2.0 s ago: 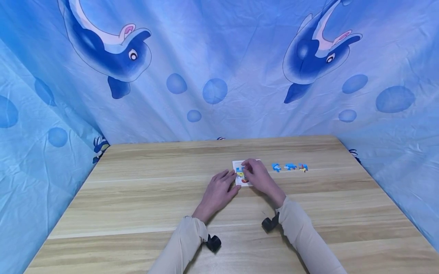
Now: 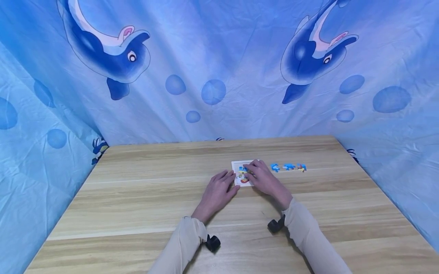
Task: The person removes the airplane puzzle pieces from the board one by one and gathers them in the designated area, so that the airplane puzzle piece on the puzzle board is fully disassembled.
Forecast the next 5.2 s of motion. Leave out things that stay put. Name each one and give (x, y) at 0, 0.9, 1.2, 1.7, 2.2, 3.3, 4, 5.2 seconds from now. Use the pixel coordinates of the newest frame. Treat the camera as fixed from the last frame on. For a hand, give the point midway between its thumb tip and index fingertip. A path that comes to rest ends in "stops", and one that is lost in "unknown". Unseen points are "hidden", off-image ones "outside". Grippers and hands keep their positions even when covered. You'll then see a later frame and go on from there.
blue and yellow puzzle piece: (243, 171) (271, 175) (276, 178) (281, 181) (281, 181) hidden hidden (283, 182)
right hand: (241, 171) (270, 175) (276, 179) (280, 183) (280, 183) (261, 175) (248, 172) (245, 169)

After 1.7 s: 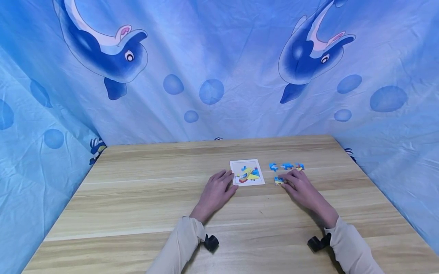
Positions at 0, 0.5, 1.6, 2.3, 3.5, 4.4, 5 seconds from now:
right hand: (279, 183) (278, 182) (259, 175) (246, 171) (243, 168) (242, 167) (248, 167)

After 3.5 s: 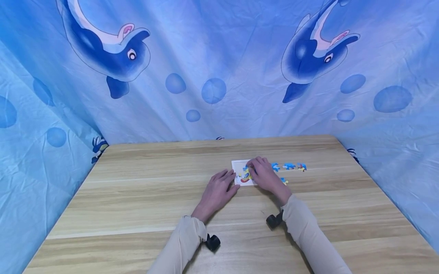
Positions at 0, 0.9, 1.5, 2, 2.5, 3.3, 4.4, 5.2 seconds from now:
yellow airplane-body puzzle piece: (247, 172) (247, 170) (252, 170) (266, 171) (278, 173) (291, 177) (295, 180) (294, 180)
right hand: (245, 168) (244, 167) (250, 166) (265, 167) (278, 168) (292, 173) (294, 178) (295, 180)

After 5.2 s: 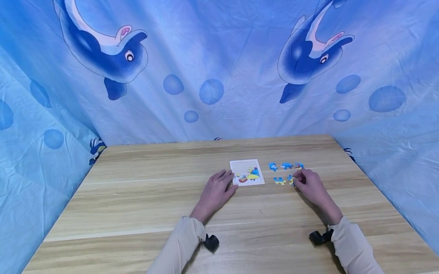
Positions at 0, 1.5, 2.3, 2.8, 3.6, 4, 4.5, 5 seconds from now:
right hand: (293, 180) (278, 172) (258, 170) (251, 171) (248, 172) (248, 172) stops

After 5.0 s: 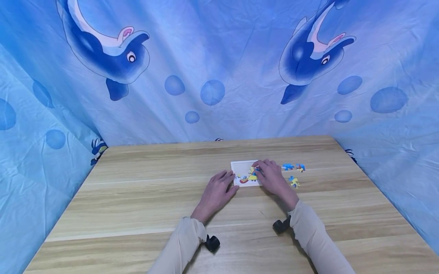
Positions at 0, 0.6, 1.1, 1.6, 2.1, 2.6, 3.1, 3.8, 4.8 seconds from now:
blue and yellow puzzle piece with red spot: (255, 170) (257, 171) (266, 171) (275, 173) (288, 173) (296, 174) (304, 177) (307, 180) (306, 180)
right hand: (251, 170) (253, 169) (264, 169) (275, 170) (287, 171) (296, 172) (304, 175) (308, 178) (307, 178)

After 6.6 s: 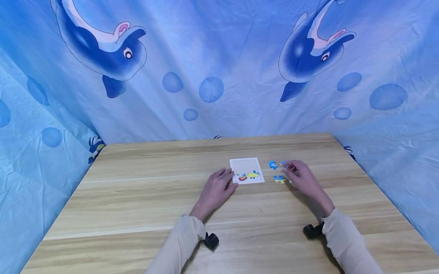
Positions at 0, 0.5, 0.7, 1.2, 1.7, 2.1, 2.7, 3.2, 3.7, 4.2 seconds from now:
right hand: (281, 169) (266, 169) (261, 170) (251, 172) (243, 173) (238, 175) stops

